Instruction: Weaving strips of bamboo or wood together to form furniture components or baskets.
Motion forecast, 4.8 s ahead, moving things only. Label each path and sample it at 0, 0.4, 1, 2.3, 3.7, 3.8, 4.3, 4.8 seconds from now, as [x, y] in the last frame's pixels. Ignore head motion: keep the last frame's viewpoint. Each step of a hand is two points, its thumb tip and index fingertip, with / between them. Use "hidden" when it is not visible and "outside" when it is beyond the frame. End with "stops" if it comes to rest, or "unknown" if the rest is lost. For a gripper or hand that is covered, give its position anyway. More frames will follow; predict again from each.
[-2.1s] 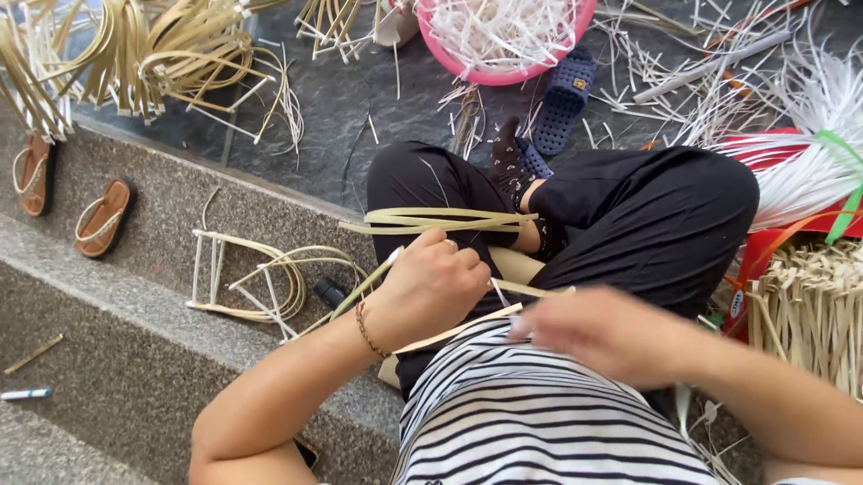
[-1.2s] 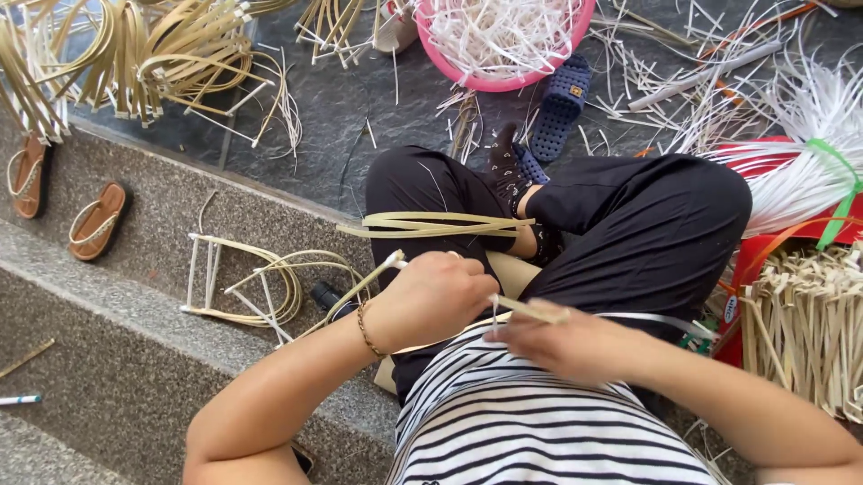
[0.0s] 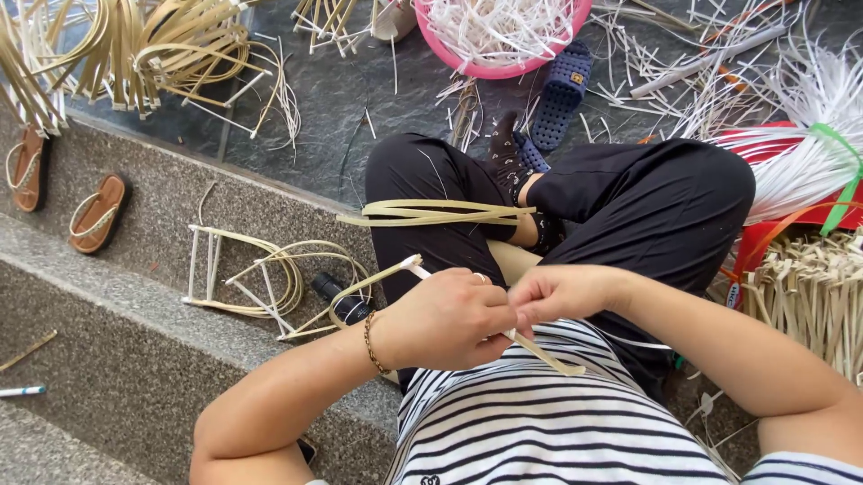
bamboo loop with white-wrapped crossbar: [421, 272] [404, 250] [411, 257] [409, 263] [408, 255] [412, 258] [424, 275] [415, 261]
white binding strip: [634, 344] [512, 288] [518, 270] [525, 267] [646, 285] [632, 292] [534, 304] [628, 235]
left hand: [506, 341]/[497, 327] [494, 274]/[483, 271] [502, 300]/[497, 295] [506, 302]/[495, 299] [507, 290]/[500, 285] [513, 305]/[511, 295] [516, 336]/[503, 327] [515, 305]/[503, 297]
right hand: [518, 318]/[529, 331] [533, 334]/[533, 336] [528, 283]/[529, 283] [538, 264]/[533, 276] [532, 336]/[518, 326] [533, 320]/[520, 311] [540, 304]/[554, 319] [550, 308]/[542, 305]

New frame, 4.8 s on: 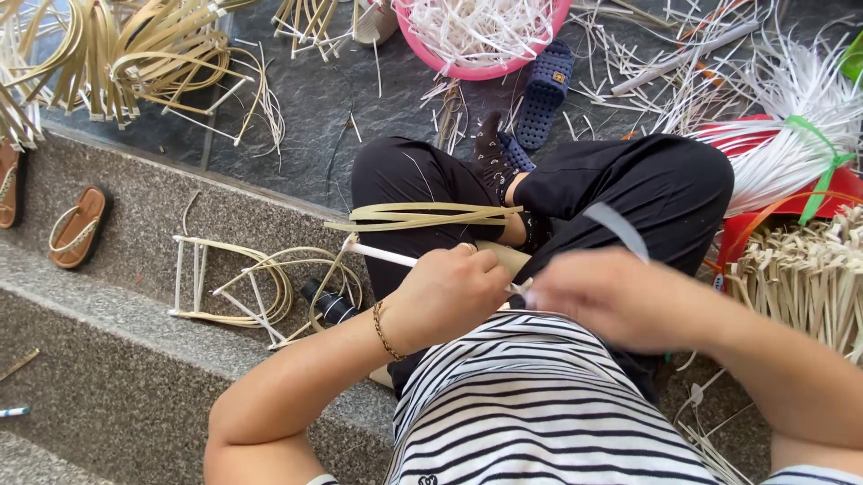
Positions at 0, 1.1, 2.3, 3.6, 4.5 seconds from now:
bamboo loop with white-wrapped crossbar: [405, 260] [381, 234] [396, 343] [372, 261] [388, 251]
white binding strip: [614, 229] [441, 147] [382, 258] [461, 311] [511, 297]
left hand: [506, 301]/[493, 294] [448, 236]/[454, 225] [429, 293]/[442, 296] [472, 257]/[474, 244] [508, 256]/[507, 239]
right hand: [539, 303]/[532, 301] [476, 252]/[459, 234] [448, 301]/[437, 296] [500, 318]/[481, 302] [534, 307]/[525, 291]

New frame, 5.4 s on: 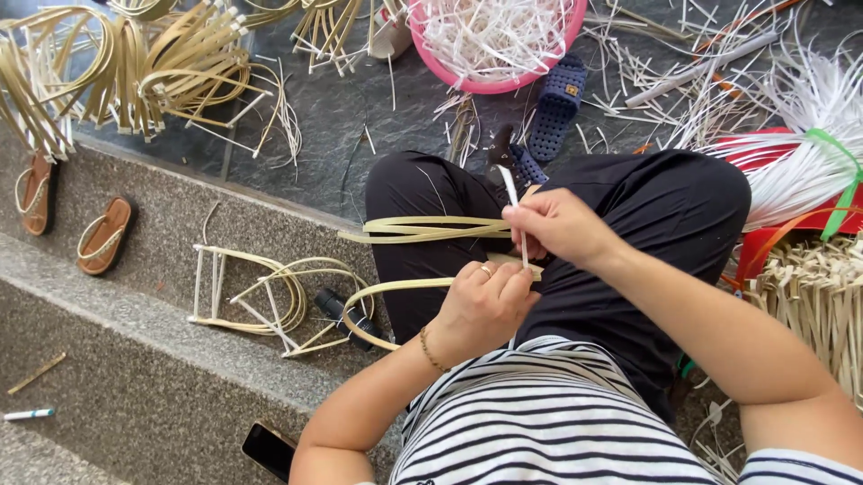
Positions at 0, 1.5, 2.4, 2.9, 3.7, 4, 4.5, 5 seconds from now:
bamboo loop with white-wrapped crossbar: [398, 286] [391, 283] [393, 282] [376, 288] [423, 340] [498, 225] [516, 177] [531, 179]
white binding strip: [519, 229] [503, 301] [507, 267] [498, 303] [479, 304] [454, 266] [458, 200] [487, 217]
green-handled scissors: hidden hidden hidden hidden [666, 395] [666, 395] [657, 381] [779, 389]
left hand: [537, 293]/[522, 283] [496, 278]/[501, 269] [507, 280]/[500, 272] [487, 274]/[498, 261] [450, 274]/[468, 254] [410, 216]/[410, 208] [382, 181]/[395, 178] [400, 193]/[414, 183]
right hand: [507, 212]/[517, 241] [523, 283]/[514, 258] [495, 246]/[500, 246] [507, 257]/[486, 226] [712, 340]/[716, 323] [656, 391]/[675, 388] [640, 408]/[664, 406] [823, 400]/[756, 402]

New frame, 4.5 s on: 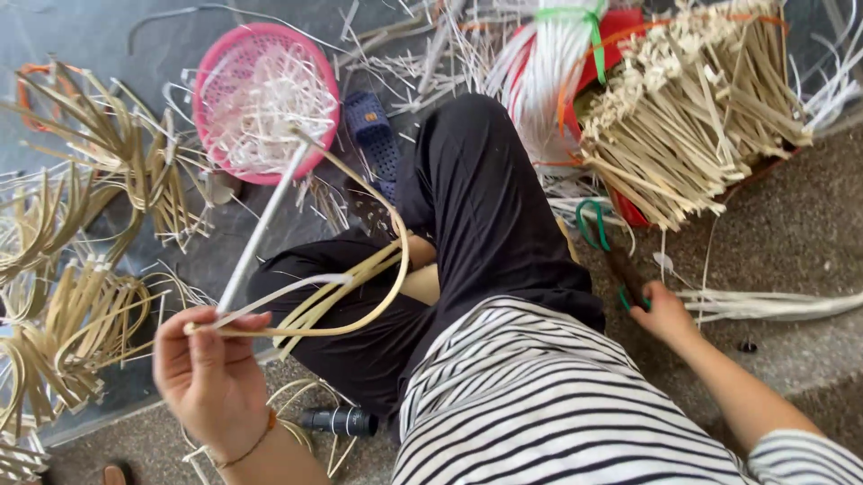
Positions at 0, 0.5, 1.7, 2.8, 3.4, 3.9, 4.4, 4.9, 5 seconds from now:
bamboo loop with white-wrapped crossbar: [310, 242] [327, 232] [341, 200] [239, 449] stops
white binding strip: [276, 292] [304, 289] [342, 208] hidden hidden hidden hidden hidden hidden
green-handled scissors: [623, 276] [655, 232] [438, 279] hidden hidden [612, 289] stops
long curved bamboo strip: [337, 294] [337, 294] [337, 294] [336, 298] [163, 463] [312, 416] [357, 428] [302, 404] [298, 405]
left hand: [191, 329]/[205, 318] [215, 326]/[224, 310] [318, 285]/[315, 269] [311, 344]/[290, 338] outside [285, 317]/[257, 297] [349, 296]/[327, 291] [356, 291]/[338, 277] [371, 300]/[348, 282]
right hand: [631, 308]/[647, 291] [691, 214]/[657, 250] [446, 312]/[438, 272] unknown

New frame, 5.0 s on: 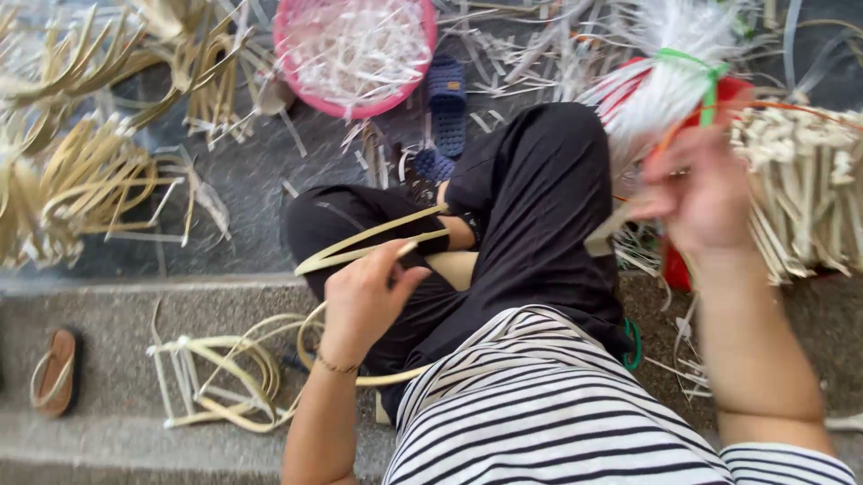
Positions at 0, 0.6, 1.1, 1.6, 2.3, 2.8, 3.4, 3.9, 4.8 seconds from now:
long curved bamboo strip: [302, 344] [305, 362] [291, 367] [313, 381] [270, 376] [290, 354] [295, 340] [317, 322] [313, 322]
short bamboo stick with bent ends: [627, 218] [454, 201] [414, 277] [443, 275] [451, 287] [449, 301] [454, 300] [462, 297] [461, 289]
left hand: [422, 269]/[404, 243] [420, 277]/[394, 282] [395, 284]/[381, 251] [341, 302]/[339, 272] [203, 292]/[206, 269] [418, 273]/[423, 259] [433, 277]/[433, 260] [434, 257]/[433, 253] [435, 257]/[436, 249]
right hand: [713, 144]/[687, 169] [470, 172]/[452, 191] [423, 284]/[416, 293] [442, 291]/[424, 285] [447, 281]/[445, 284] [449, 299]/[451, 303] [448, 299]/[442, 301] [641, 99]/[643, 99] unknown

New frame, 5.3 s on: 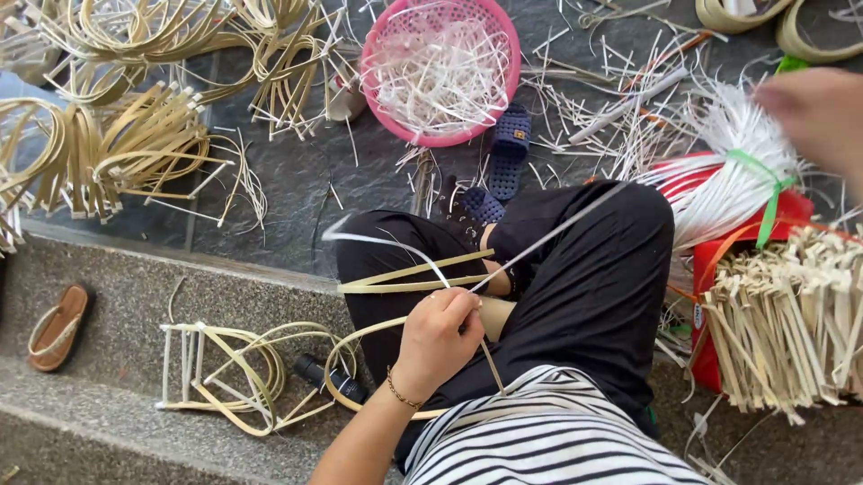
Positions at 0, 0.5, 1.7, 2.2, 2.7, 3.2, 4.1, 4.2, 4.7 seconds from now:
white binding strip: [519, 253] [519, 247] [633, 301] [627, 308] stops
left hand: [473, 311]/[475, 306] [472, 301]/[471, 297] [485, 305]/[490, 287] [488, 300]/[493, 286] [490, 300]/[495, 286] [492, 302]/[499, 286] stops

